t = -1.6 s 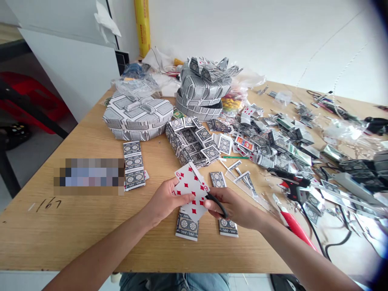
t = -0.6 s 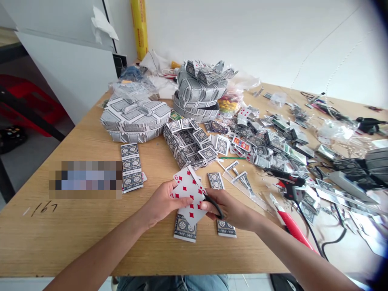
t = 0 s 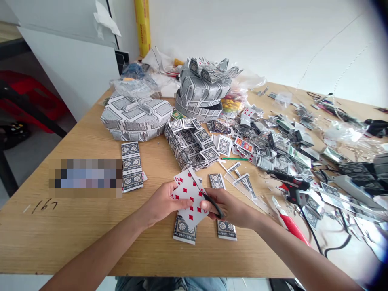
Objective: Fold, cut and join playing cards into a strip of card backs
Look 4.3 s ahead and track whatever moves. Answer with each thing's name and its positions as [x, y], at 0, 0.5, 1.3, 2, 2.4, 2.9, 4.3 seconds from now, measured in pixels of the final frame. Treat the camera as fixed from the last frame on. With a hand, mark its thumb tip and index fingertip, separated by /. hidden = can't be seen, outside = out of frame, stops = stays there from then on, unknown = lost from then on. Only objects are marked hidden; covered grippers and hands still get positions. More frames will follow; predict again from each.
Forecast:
black-handled scissors: [205, 196] [205, 194] [208, 198] [208, 160] [212, 154] [198, 163] [203, 173]
six of diamonds playing card: [189, 192] [189, 192] [189, 192] [187, 180] [188, 170] [186, 188] [181, 154]
seven of diamonds playing card: [190, 213] [190, 212] [191, 210] [183, 197] [166, 171] [159, 159] [159, 159]
left hand: [200, 206]/[195, 194] [198, 206]/[194, 194] [197, 198]/[194, 190] [187, 186]/[184, 171] [176, 174]/[166, 147] [181, 179]/[180, 176] [176, 171]/[174, 177]
right hand: [199, 203]/[205, 212] [198, 202]/[206, 211] [206, 212]/[206, 213] [191, 174]/[199, 166] [194, 166]/[200, 158] [187, 177]/[188, 172] [208, 170]/[199, 160]

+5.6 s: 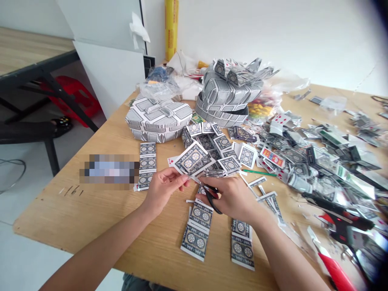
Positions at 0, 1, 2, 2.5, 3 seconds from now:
black-handled scissors: [206, 189] [211, 192] [209, 190] [241, 185] [272, 180]
six of diamonds playing card: [192, 160] [194, 162] [189, 163] [191, 159] [201, 168]
right hand: [201, 195]/[198, 188] [201, 199]/[205, 199] [202, 195]/[208, 198] unknown

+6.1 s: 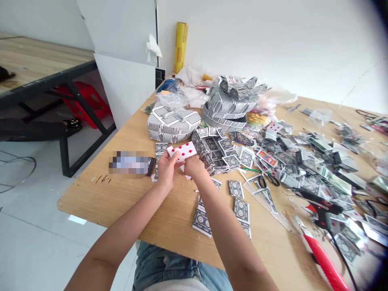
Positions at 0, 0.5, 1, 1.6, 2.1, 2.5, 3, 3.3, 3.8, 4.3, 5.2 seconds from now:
six of diamonds playing card: [182, 152] [186, 153] [187, 160] [189, 161] [188, 160] [189, 161] [190, 162] [192, 163] [200, 174] [229, 193] [231, 200]
seven of diamonds playing card: hidden [190, 163] [201, 159] [200, 162] [199, 163] [200, 163] [202, 165] [203, 167] [212, 179] [242, 200] [245, 208]
shorter strip of folded card backs: [241, 209] [241, 209] [241, 209] [241, 209] [241, 209] [241, 209] [241, 209] [241, 209] [245, 201] [273, 201] [273, 201]
left hand: [181, 151]/[177, 149] [185, 152]/[181, 150] [196, 160]/[192, 158] [198, 163]/[194, 161] [198, 161]/[195, 160] [198, 161]/[196, 161] [199, 162]/[197, 163] [200, 164]/[197, 164] [209, 176]/[203, 174] [239, 196]/[230, 193] [230, 209]/[235, 209]

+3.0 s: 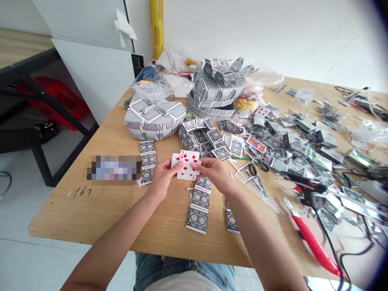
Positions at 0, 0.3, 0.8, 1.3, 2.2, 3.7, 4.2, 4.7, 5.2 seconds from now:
six of diamonds playing card: [176, 162] [178, 162] [189, 173] [220, 190] [223, 193] stops
seven of diamonds playing card: [188, 165] [189, 166] [199, 177] [228, 195] [232, 200] [233, 198] stops
shorter strip of folded card backs: [231, 214] [231, 214] [236, 193] [262, 189] stops
left hand: [185, 161]/[184, 161] [187, 163]/[184, 162] [197, 174]/[193, 171] [230, 193]/[221, 188] [222, 204]/[228, 202] [221, 198]/[226, 198] [218, 197]/[226, 199] stops
right hand: [190, 165]/[188, 167] [220, 184]/[217, 174] [229, 196]/[224, 180] [247, 197]/[242, 183] [237, 198]/[232, 187] [235, 213]/[227, 207] [236, 214]/[229, 211] [236, 215]/[230, 212] [237, 212]/[230, 208]

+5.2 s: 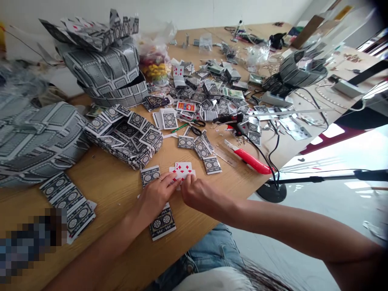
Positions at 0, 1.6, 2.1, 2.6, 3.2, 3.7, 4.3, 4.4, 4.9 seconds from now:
six of diamonds playing card: [174, 173] [172, 178] [171, 177] [172, 177] [172, 178] [173, 177] [173, 177] [172, 176] [181, 179]
left hand: [171, 183]/[181, 178] [173, 191]/[180, 184] [174, 191]/[181, 185] [174, 188]/[181, 185] [171, 188]/[181, 187] [178, 195]/[179, 189] [179, 185]/[180, 189] [179, 185]/[180, 189] [173, 185]/[175, 179]
right hand: [191, 185]/[187, 184] [189, 180]/[179, 168] [190, 179]/[181, 166] [193, 190]/[195, 196] [191, 193]/[192, 195] [190, 189]/[189, 191] [192, 185]/[190, 187] [191, 184]/[191, 183] [191, 181]/[198, 178]

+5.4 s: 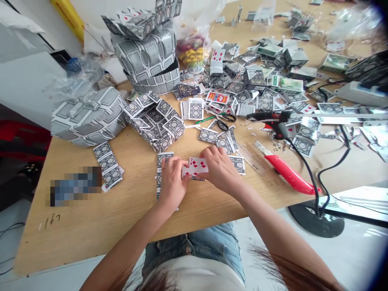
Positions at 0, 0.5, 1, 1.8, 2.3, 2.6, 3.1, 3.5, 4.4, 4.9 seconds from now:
six of diamonds playing card: [192, 168] [194, 166] [196, 165] [192, 178] [197, 174] [199, 175] [200, 164] [200, 163] [195, 166] [197, 167]
seven of diamonds playing card: [198, 166] [206, 168] [200, 170] [201, 181] [205, 179] [204, 181] [205, 172] stops
left hand: [187, 173]/[188, 166] [197, 172]/[195, 171] [197, 162]/[193, 161] [204, 171]/[200, 162] [210, 168]/[202, 164] [212, 171]/[207, 162] [195, 175]/[200, 176] [194, 175]/[198, 174] stops
right hand: [198, 173]/[199, 161] [194, 178]/[205, 164] [201, 170]/[205, 174] [212, 198]/[208, 162] [208, 163]/[213, 162] [207, 167]/[208, 163] [207, 159]/[206, 160] [207, 181]/[206, 177] [198, 160]/[196, 161] [198, 159]/[197, 161]

